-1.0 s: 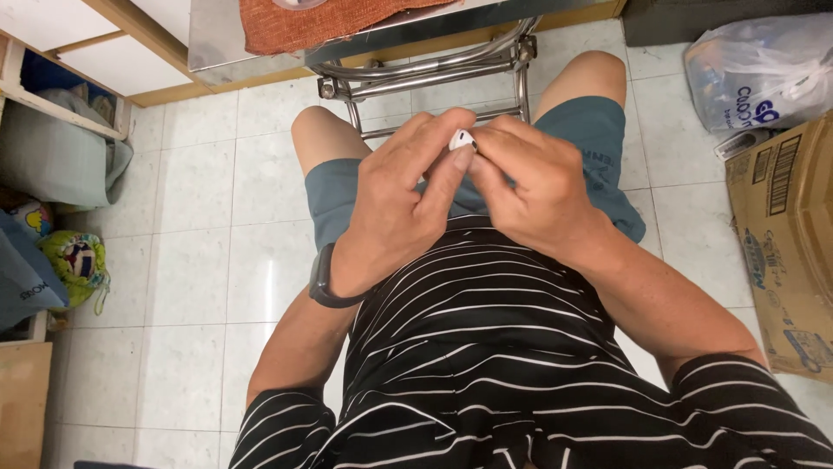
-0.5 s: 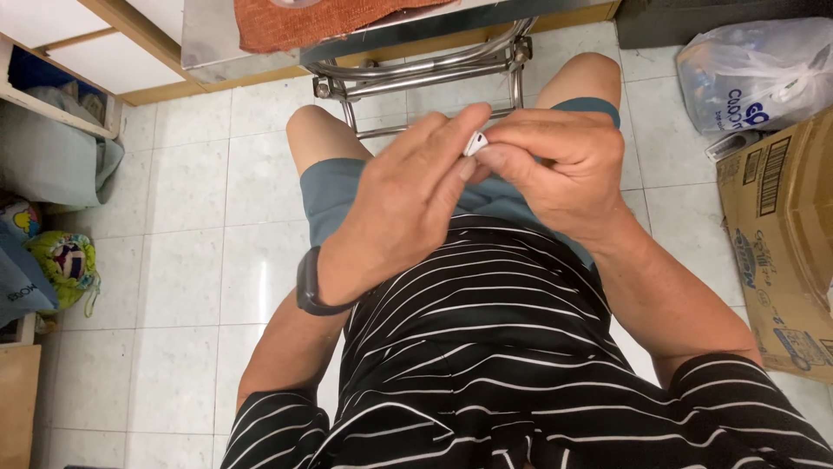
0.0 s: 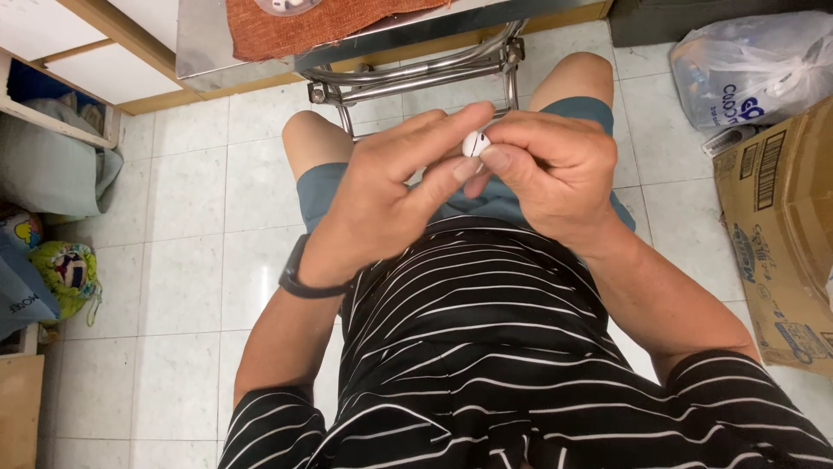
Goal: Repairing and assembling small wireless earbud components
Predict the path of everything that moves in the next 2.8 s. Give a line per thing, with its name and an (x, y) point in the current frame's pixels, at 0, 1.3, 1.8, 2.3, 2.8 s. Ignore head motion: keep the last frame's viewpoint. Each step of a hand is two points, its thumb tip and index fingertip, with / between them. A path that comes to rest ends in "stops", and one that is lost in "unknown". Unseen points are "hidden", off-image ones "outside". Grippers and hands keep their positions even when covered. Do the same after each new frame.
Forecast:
white wireless earbud: (475, 143) (482, 165) (479, 164) (481, 154) (483, 136)
left hand: (471, 162)/(486, 108) (469, 158)/(497, 123) (463, 154)/(501, 150) (471, 145)/(496, 137) (464, 144)/(481, 106)
right hand: (482, 145)/(479, 153) (493, 163)/(467, 171) (489, 161)/(466, 181) (492, 150)/(464, 163) (498, 128)/(476, 152)

